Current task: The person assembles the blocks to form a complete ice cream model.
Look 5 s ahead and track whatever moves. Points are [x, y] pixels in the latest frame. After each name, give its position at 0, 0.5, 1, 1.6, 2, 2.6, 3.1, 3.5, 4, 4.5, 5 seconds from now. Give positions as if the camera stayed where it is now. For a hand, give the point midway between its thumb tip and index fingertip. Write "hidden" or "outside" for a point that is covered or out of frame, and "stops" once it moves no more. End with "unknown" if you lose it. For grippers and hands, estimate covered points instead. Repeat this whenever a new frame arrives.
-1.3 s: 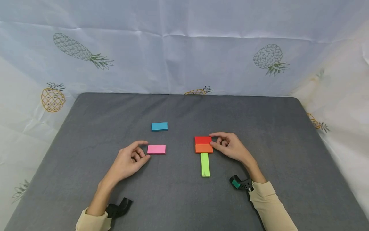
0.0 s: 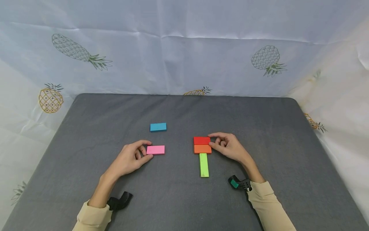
pink block: [156, 150] [158, 148] [161, 145] [168, 140] [174, 137] [179, 135] [183, 135] [185, 134] [186, 134] [189, 133] [193, 133]
left hand: [150, 153] [152, 154] [155, 150] [163, 145] [168, 141] [174, 139] [178, 138] [180, 138] [182, 138] [186, 137] [190, 135]

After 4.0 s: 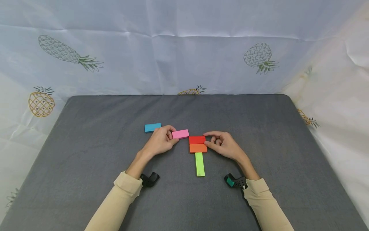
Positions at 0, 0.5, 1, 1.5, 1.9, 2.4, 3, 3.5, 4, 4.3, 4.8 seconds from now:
pink block: [180, 134] [184, 133] [188, 133] [188, 133] [188, 133] [188, 133] [191, 133] [191, 133] stops
left hand: [177, 138] [180, 136] [185, 135] [182, 134] [182, 134] [182, 134] [185, 134] stops

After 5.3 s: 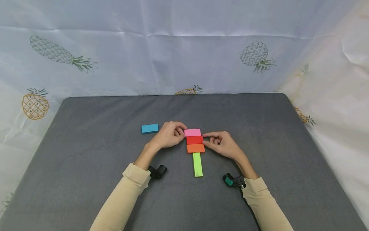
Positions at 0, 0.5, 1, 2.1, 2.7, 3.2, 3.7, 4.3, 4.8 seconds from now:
right hand: [203, 141] [203, 141] [203, 142] [203, 141] [202, 133] stops

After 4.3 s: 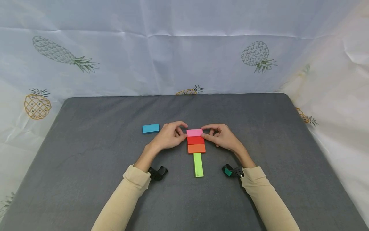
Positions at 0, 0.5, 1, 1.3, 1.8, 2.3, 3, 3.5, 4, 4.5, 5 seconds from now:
blue block: [150, 128] [150, 128] [150, 128] [150, 128] [150, 128] [150, 128] [150, 128] [150, 128] [151, 128] [151, 127] [157, 125]
left hand: [187, 133] [182, 134] [175, 136] [169, 135] [160, 135] [151, 135] [143, 132] [142, 131] [145, 131] [145, 130] [151, 128]

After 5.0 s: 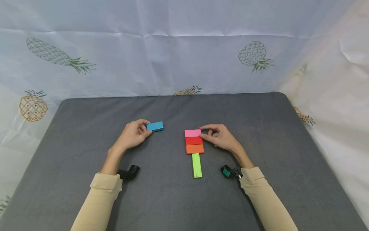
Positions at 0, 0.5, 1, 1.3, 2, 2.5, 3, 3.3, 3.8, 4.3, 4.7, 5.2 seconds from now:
blue block: [155, 126] [165, 126] [173, 127] [176, 127] [182, 127] [183, 127] [183, 127] [184, 128] [186, 127] [190, 127] stops
left hand: [149, 129] [160, 128] [169, 128] [171, 128] [177, 128] [178, 128] [174, 127] [175, 128] [179, 127] [183, 127] stops

